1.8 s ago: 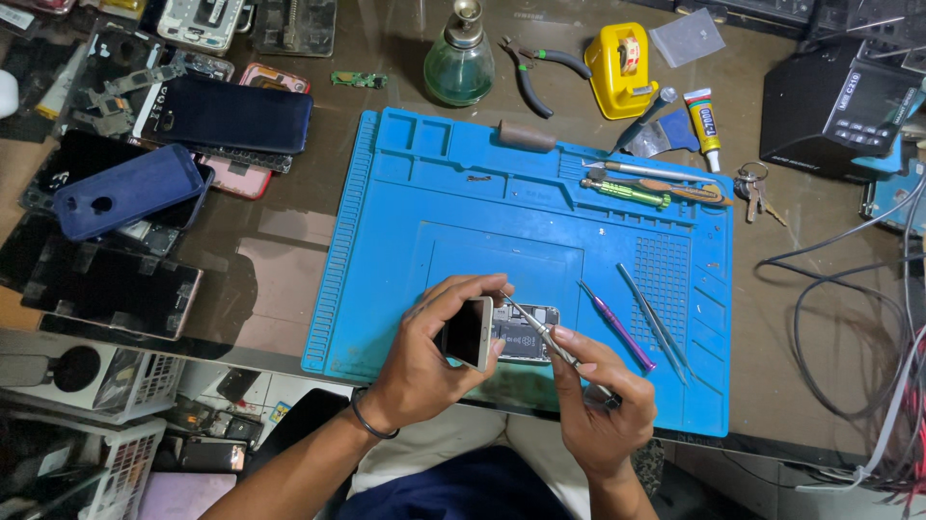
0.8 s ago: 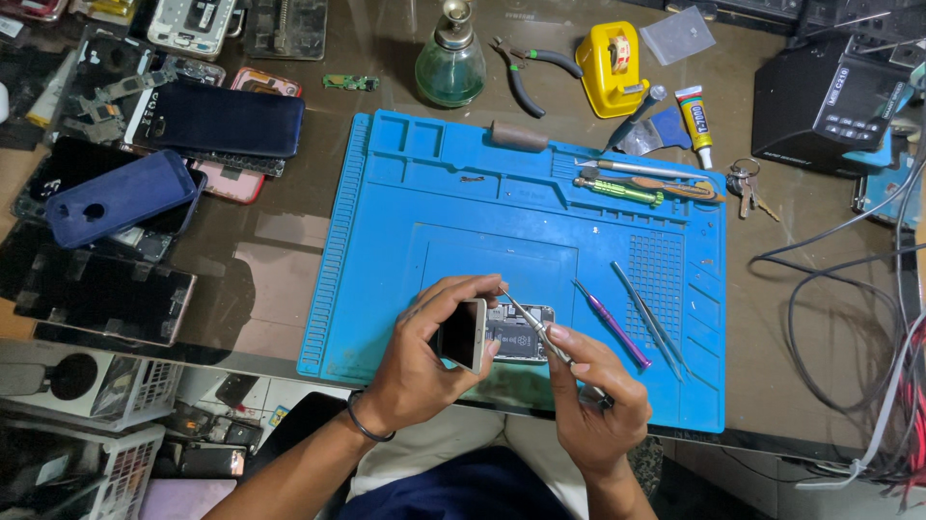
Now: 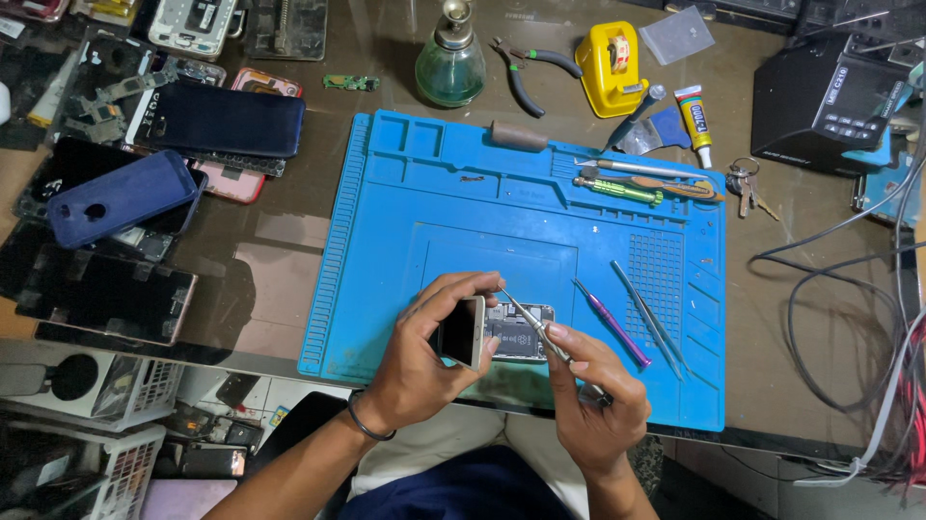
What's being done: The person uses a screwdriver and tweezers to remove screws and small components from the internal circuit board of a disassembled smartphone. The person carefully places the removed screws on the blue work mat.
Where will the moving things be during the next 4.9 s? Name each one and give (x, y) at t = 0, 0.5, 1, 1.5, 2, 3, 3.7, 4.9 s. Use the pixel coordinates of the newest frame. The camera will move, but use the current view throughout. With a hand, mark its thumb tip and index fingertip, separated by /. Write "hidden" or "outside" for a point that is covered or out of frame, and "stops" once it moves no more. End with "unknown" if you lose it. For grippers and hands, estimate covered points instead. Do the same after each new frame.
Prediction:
silver precision screwdriver: (553, 345) (553, 345) (553, 345) (553, 345) (551, 346) (610, 360) (605, 349) (603, 344)
opened smartphone with white-framed screen: (488, 332) (489, 333) (490, 333) (489, 334) (488, 333) (483, 333) (504, 331) (508, 335)
left hand: (495, 340)/(498, 280) (497, 341)/(501, 279) (496, 342)/(498, 276) (496, 342)/(498, 277) (497, 342)/(498, 277) (490, 340)/(488, 293) (469, 349)/(491, 295) (517, 386)/(511, 310)
right hand: (552, 362)/(578, 369) (552, 360)/(579, 368) (551, 360)/(579, 368) (549, 361)/(579, 369) (551, 361)/(578, 369) (600, 365)/(652, 357) (592, 355)/(654, 347) (584, 351)/(652, 344)

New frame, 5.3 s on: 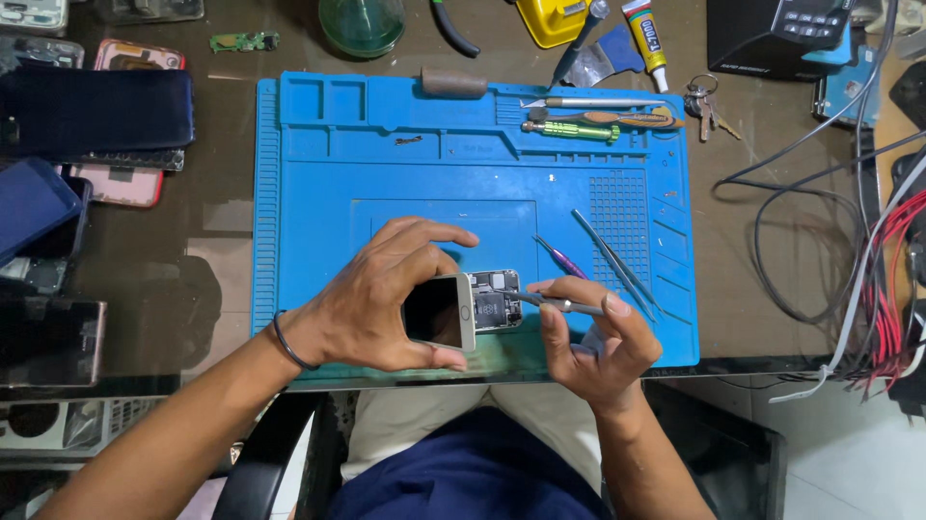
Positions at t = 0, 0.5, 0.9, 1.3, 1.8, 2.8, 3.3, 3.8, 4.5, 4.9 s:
silver precision screwdriver: (558, 303) (557, 304) (554, 304) (553, 303) (549, 303) (530, 295) (527, 298) (527, 295) (527, 291) (515, 289)
left hand: (473, 360)/(450, 289) (472, 362)/(454, 287) (471, 368)/(476, 285) (472, 364)/(466, 281) stops
right hand: (544, 312)/(613, 297) (543, 313)/(607, 301) (543, 311)/(601, 309) (539, 312)/(596, 311) (534, 312)/(587, 308) (497, 292)/(551, 297) (493, 308)/(554, 303) (558, 285)/(538, 307) (499, 298)/(505, 269) (509, 299)/(495, 276)

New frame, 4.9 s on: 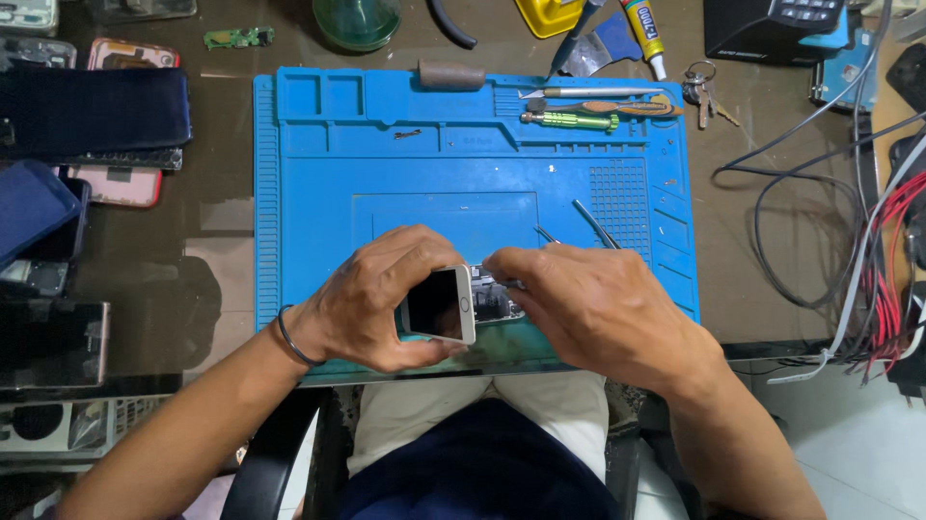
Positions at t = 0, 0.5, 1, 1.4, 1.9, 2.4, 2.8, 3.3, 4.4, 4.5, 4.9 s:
silver precision screwdriver: (518, 282) (515, 278) (530, 278) (535, 276) (543, 281) (569, 300) (572, 308) (560, 308) (540, 306) (519, 300) (517, 295)
left hand: (467, 339)/(463, 276) (458, 356)/(443, 282) (467, 355)/(448, 277) (462, 358)/(441, 283) (462, 361)/(448, 277) (465, 361)/(443, 282) (466, 360)/(442, 282) (466, 361)/(447, 281) stops
right hand: (512, 291)/(498, 269) (501, 292)/(514, 270) (513, 290)/(519, 232) (516, 287)/(528, 227) (525, 290)/(551, 230) (547, 303)/(616, 267) (551, 308)/(626, 289) (546, 306)/(613, 293) (525, 309)/(530, 295) (522, 312)/(514, 293) (517, 276)/(520, 289)

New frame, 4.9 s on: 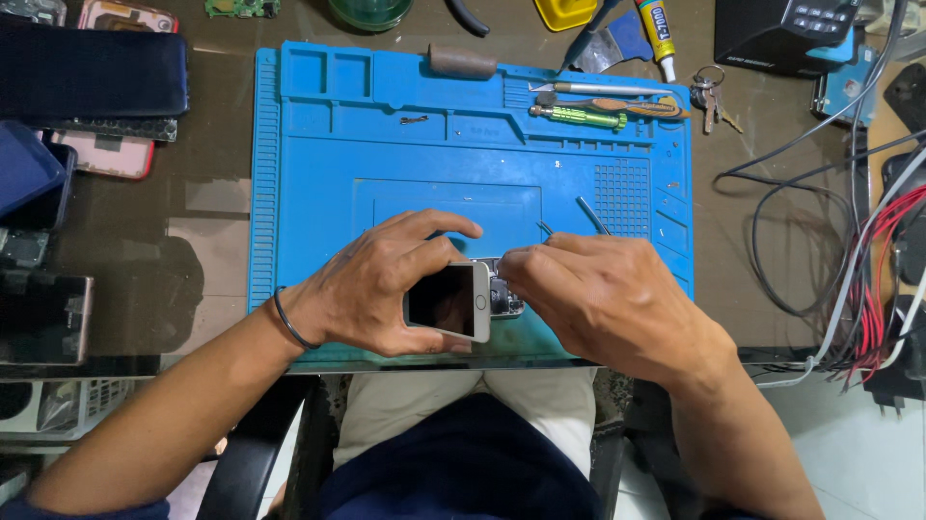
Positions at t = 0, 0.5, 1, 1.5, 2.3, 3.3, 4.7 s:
silver precision screwdriver: (523, 286) (521, 279) (519, 272) hidden hidden (555, 208) (565, 186)
right hand: (525, 267)/(528, 281) (523, 276)/(511, 274) (504, 281)/(522, 261) (511, 278)/(528, 266) (523, 277)/(516, 273) (543, 221)/(572, 201) (565, 197)/(574, 193)

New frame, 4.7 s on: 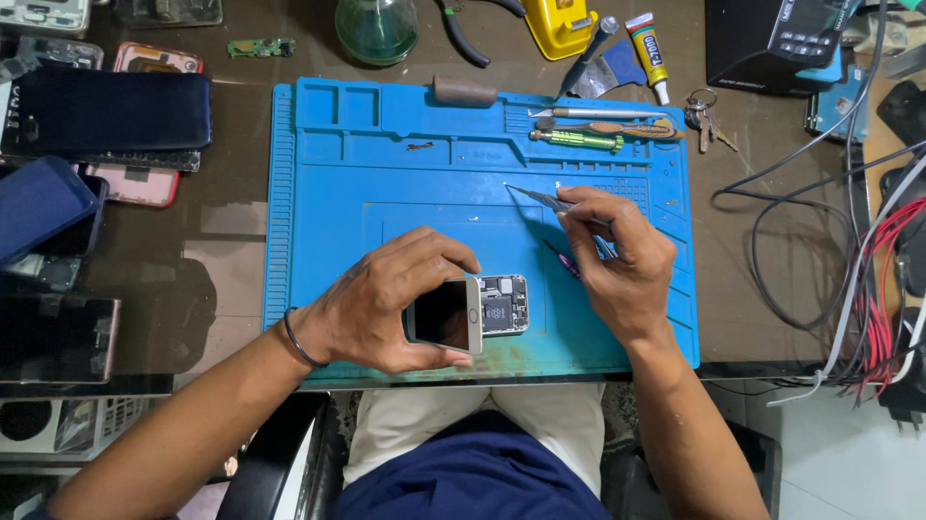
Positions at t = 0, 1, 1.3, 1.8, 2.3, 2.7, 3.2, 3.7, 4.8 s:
silver precision screwdriver: (564, 208) (571, 237) (573, 235) (573, 236) (572, 237) (568, 241) (574, 252) (580, 259) (503, 290)
opened smartphone with white-framed screen: (463, 311) (464, 309) (464, 309) (465, 307) (464, 306) (464, 307) (464, 306) (463, 307) (446, 319)
left hand: (474, 363)/(463, 289) (473, 369)/(465, 292) (473, 364)/(468, 294) (473, 366)/(469, 293) (473, 366)/(470, 290) (470, 366)/(469, 293) (470, 365)/(469, 291) (467, 364)/(473, 290) (438, 387)/(467, 257)
right hand: (565, 218)/(573, 214) (574, 245)/(600, 231) (576, 243)/(604, 230) (575, 245)/(602, 231) (573, 248)/(601, 234) (568, 251)/(598, 236) (569, 264)/(603, 251) (582, 275)/(613, 257) (522, 311)/(551, 286)

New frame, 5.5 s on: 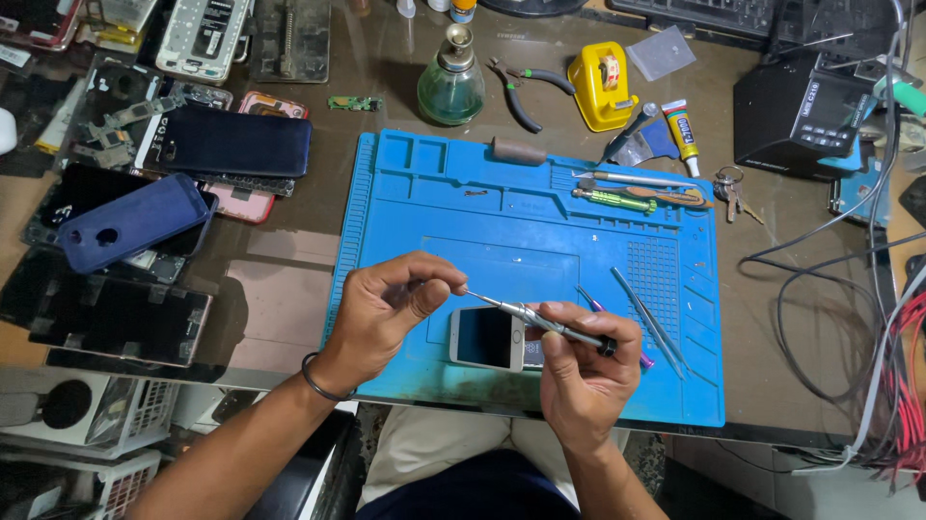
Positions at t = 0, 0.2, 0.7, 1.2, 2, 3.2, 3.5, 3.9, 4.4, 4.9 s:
silver precision screwdriver: (541, 321) (540, 321) (535, 320) (530, 322) (528, 325) (529, 324) (533, 326) (604, 329) (626, 357) (602, 353)
left hand: (446, 290)/(462, 282) (456, 294)/(466, 289) (440, 282)/(451, 286) (445, 286)/(459, 285) (444, 285)/(458, 284) (454, 310)/(475, 270) (503, 406)/(498, 262) (480, 364)/(505, 301) (498, 381)/(496, 315) (501, 389)/(505, 324)
right hand: (554, 341)/(585, 328) (552, 344)/(584, 329) (548, 342)/(582, 332) (543, 346)/(574, 337) (541, 348)/(569, 341) (542, 350)/(568, 341) (544, 347)/(571, 342) (608, 348)/(654, 349) (624, 369)/(681, 353) (596, 361)/(647, 345)

